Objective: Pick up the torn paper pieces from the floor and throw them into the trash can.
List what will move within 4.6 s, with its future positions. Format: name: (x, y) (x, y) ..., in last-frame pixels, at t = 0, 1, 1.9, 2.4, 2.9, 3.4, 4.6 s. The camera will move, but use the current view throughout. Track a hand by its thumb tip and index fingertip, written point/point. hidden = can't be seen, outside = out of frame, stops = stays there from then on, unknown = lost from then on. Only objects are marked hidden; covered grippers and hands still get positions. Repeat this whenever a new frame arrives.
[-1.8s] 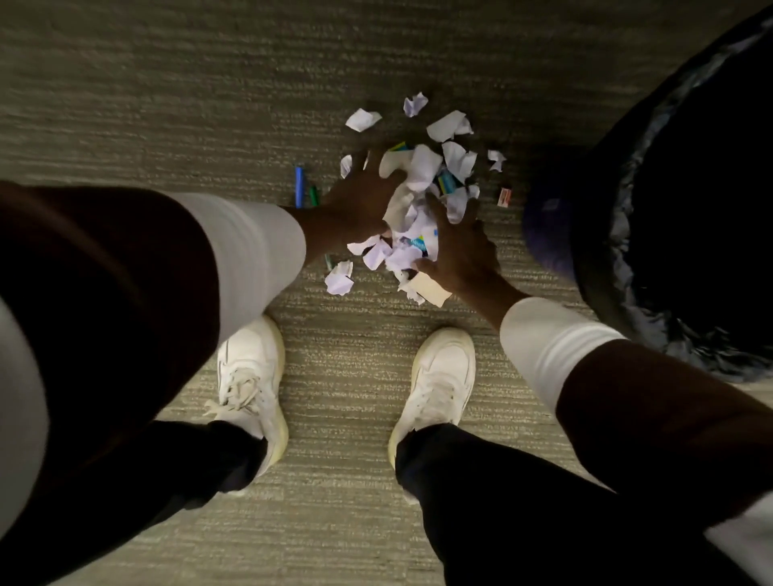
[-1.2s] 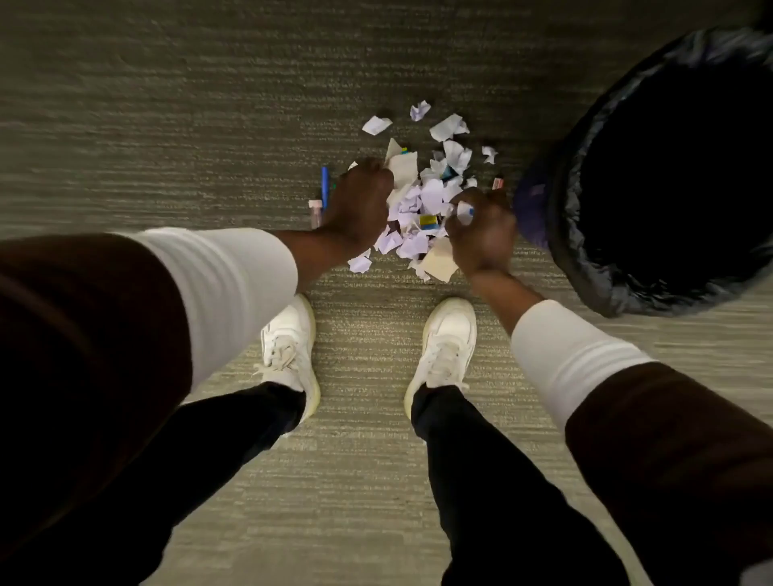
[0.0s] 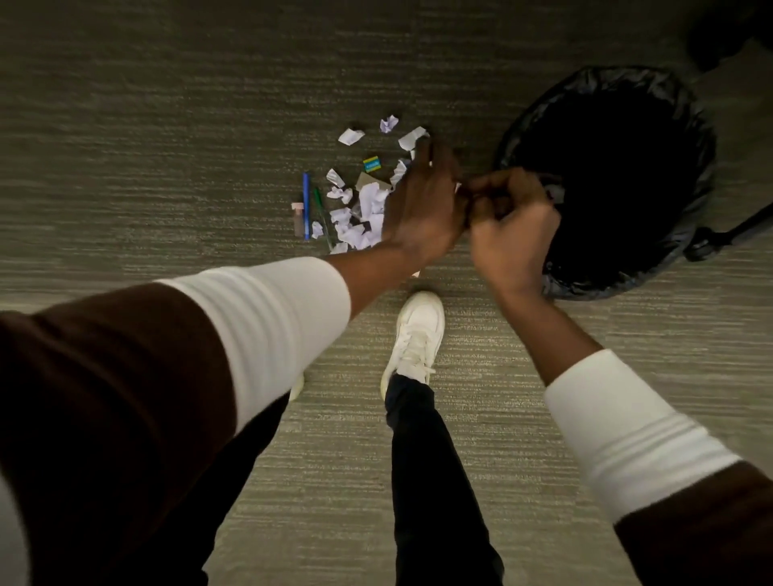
handful of paper and card scraps: (372, 201) (373, 213) (528, 197) (587, 218) hidden hidden hidden
handful of torn paper: hidden hidden (369, 238) (369, 238) (369, 238) (354, 235) (402, 225)
left hand: (464, 191)/(449, 167) (352, 221)/(359, 211) (503, 219)/(481, 210) (549, 241)/(565, 194) (371, 245)/(364, 207) (371, 252)/(372, 206) (400, 242)/(413, 230)
right hand: (488, 205)/(474, 192) (405, 226)/(404, 207) (551, 201)/(563, 195) (598, 221)/(605, 201) (412, 280)/(426, 260) (379, 264)/(404, 225) (428, 260)/(437, 239)

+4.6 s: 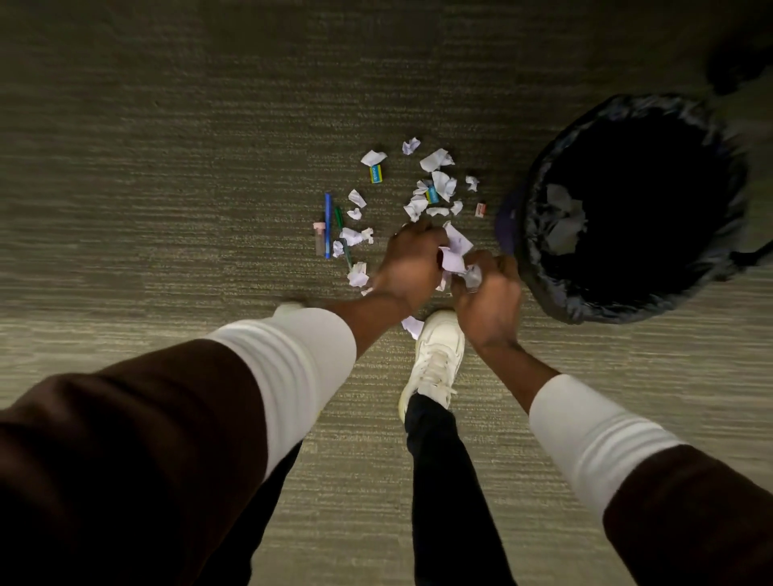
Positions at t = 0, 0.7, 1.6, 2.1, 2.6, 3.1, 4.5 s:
handful of torn paper: (457, 254) (682, 260) hidden hidden hidden hidden hidden
handful of torn paper: (419, 204) (419, 204) (419, 204) (417, 204) (406, 248) (432, 268) hidden
left hand: (432, 264)/(444, 252) (605, 259)/(603, 229) (380, 274)/(369, 233) (358, 239)/(370, 203) (363, 252)/(374, 246) (394, 268)/(401, 259) (393, 303)/(389, 294)
right hand: (458, 282)/(467, 261) (630, 256)/(646, 238) (417, 295)/(435, 247) (401, 257)/(404, 207) (425, 256)/(418, 254) (438, 296)/(432, 281) (437, 313)/(448, 286)

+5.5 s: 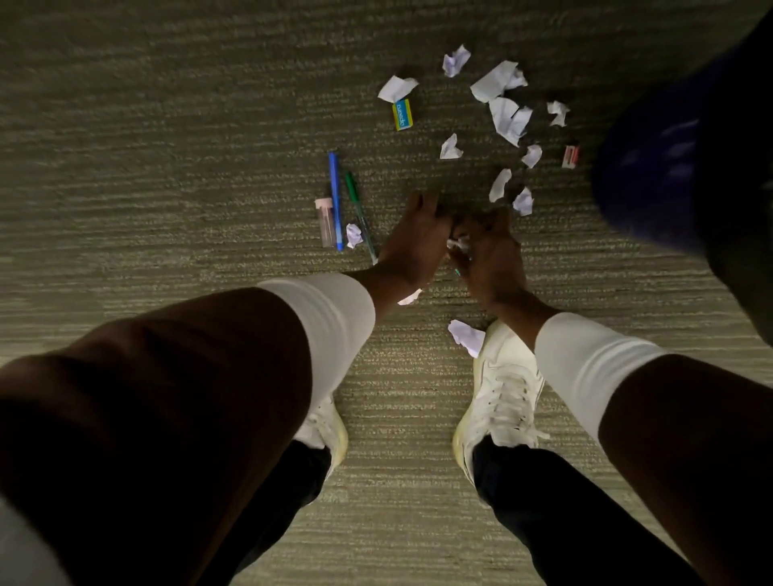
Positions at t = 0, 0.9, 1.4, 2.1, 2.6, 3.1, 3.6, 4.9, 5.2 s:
paper scraps and colorful wrappers: (457, 245) (610, 274) outside (765, 197) hidden hidden hidden hidden hidden
crumpled paper scraps: (408, 297) (408, 297) (408, 297) (402, 283) (400, 277) (407, 270) hidden hidden hidden
torn paper scrap: (466, 337) (466, 337) (466, 337) (466, 337) (466, 337) (466, 337) (455, 328) outside hidden
crumpled paper scrap: (561, 337) (561, 337) (561, 337) (552, 336) (545, 336) hidden hidden hidden hidden
left hand: (436, 232)/(454, 225) (622, 258)/(610, 243) outside (488, 267)/(457, 276) (424, 286)/(353, 254) (400, 290)/(383, 267) (400, 275)/(400, 269) outside (607, 294)/(587, 304)
right hand: (455, 255)/(456, 230) (647, 317)/(659, 296) outside (612, 357)/(607, 352) (544, 313)/(583, 303) (519, 305)/(510, 302) (466, 337)/(477, 332) outside outside

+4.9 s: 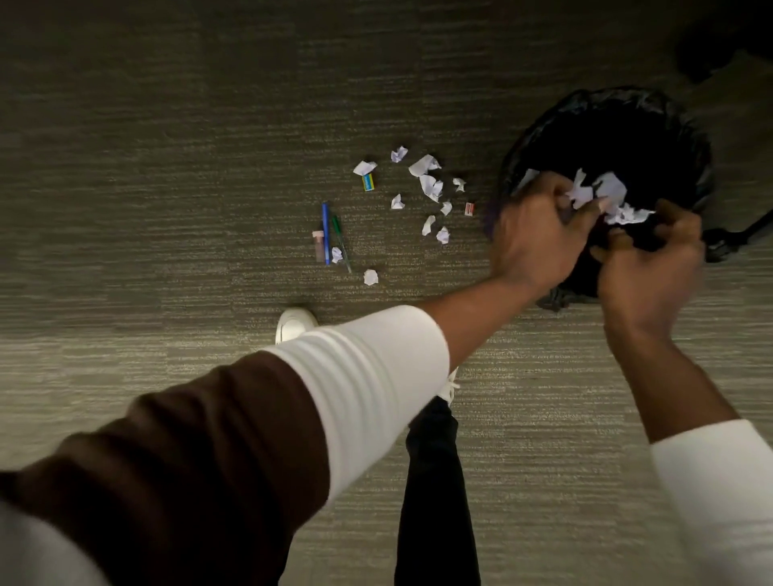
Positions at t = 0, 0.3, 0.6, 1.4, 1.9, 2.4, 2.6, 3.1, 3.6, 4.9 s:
crumpled paper scrap: (371, 277) (371, 277) (371, 277) (383, 270) (392, 266) (553, 208) (561, 204) hidden hidden hidden
small paper scraps: (436, 230) (436, 230) (436, 230) (431, 229) (429, 278) (568, 221) hidden hidden hidden hidden
small crumpled paper scraps: (337, 255) (337, 255) (337, 255) (337, 255) (337, 255) (337, 255) (337, 255) (337, 255) (340, 253) (400, 232)
left hand: (597, 202)/(566, 200) (442, 273)/(435, 278) (363, 301)/(358, 286) (358, 277)/(376, 267) (389, 271)/(397, 269) (553, 217)/(550, 209) (568, 211)/(564, 203) (340, 261)/(340, 265) (330, 256)/(329, 233) (386, 232)/(391, 228)
right hand: (616, 228)/(646, 205) (510, 270)/(511, 259) (426, 301)/(431, 273) (437, 244)/(436, 237) (425, 295)/(419, 288) (565, 229)/(576, 213) (583, 246)/(580, 229) (435, 286)/(436, 283) (425, 266)/(434, 265) (454, 200)/(468, 173)

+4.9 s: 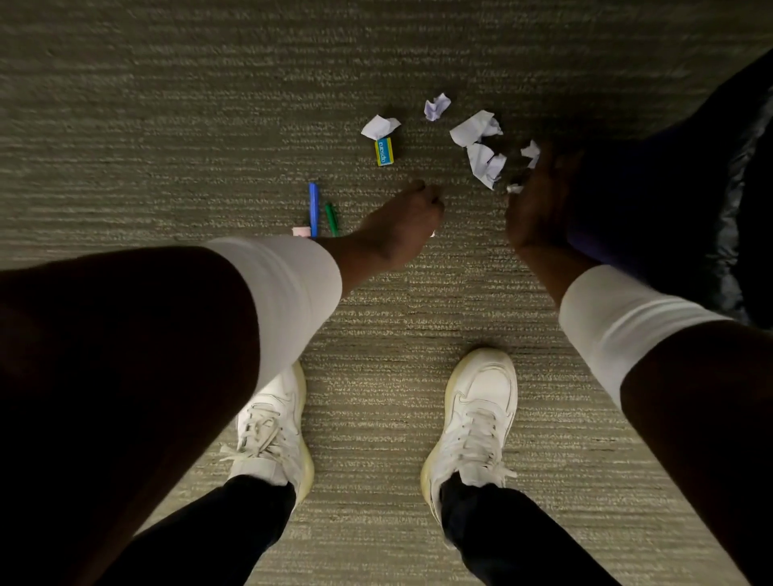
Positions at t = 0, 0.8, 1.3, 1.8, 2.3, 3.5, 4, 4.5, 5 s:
small crumpled paper scraps: (432, 233) (421, 270) (499, 286) outside hidden hidden hidden hidden hidden
paper scraps and red wrapper: (519, 181) (499, 253) (556, 311) outside hidden hidden hidden hidden hidden
large crumpled paper scraps: (479, 145) (479, 145) (479, 145) (479, 145) (479, 145) (479, 145) (464, 125) (465, 136) (462, 180)
left hand: (411, 231)/(419, 226) (409, 279)/(410, 273) (504, 296)/(487, 294) outside (602, 240)/(579, 267) (396, 119)/(356, 109) (415, 129)/(421, 106) (425, 134)/(448, 124) (429, 160)/(457, 153)
right hand: (519, 186)/(547, 143) (512, 263)/(498, 253) (571, 334)/(557, 297) outside (649, 395)/(640, 371) (483, 189)/(507, 179) (478, 165)/(506, 120) (470, 149)/(463, 114) (486, 186)/(476, 182)

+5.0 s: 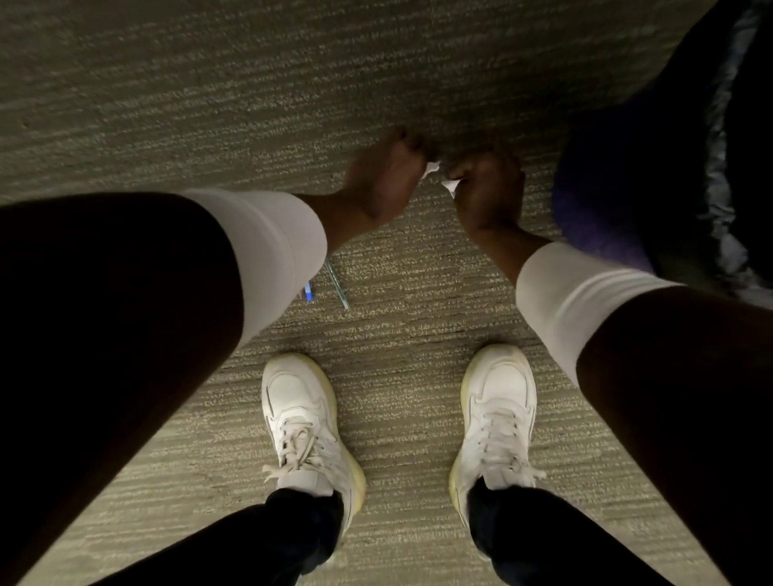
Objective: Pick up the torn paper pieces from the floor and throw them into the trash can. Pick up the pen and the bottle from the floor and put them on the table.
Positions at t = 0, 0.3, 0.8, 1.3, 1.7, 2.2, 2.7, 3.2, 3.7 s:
blue and green pens: (322, 285) (322, 285) (322, 285) (322, 285) (322, 285) (322, 285) (310, 250) (315, 252) (334, 271)
large crumpled paper scraps: (441, 178) (442, 232) (627, 217) outside hidden hidden hidden hidden hidden
crumpled paper scrap: hidden hidden hidden (469, 229) (469, 229) (469, 229) (469, 229) (461, 256) (445, 290)
left hand: (401, 164)/(429, 153) (384, 234)/(396, 221) (580, 229)/(581, 229) outside (526, 235)/(514, 251) (327, 286)/(284, 274) (351, 270)/(297, 256) (329, 279)/(308, 264) (334, 290)/(310, 277)
right hand: (466, 180)/(456, 178) (454, 240)/(460, 233) (719, 286)/(704, 231) outside (668, 304)/(633, 286) (472, 264)/(488, 229) (452, 247)/(472, 219) (471, 258)/(465, 249) (446, 298)/(442, 286)

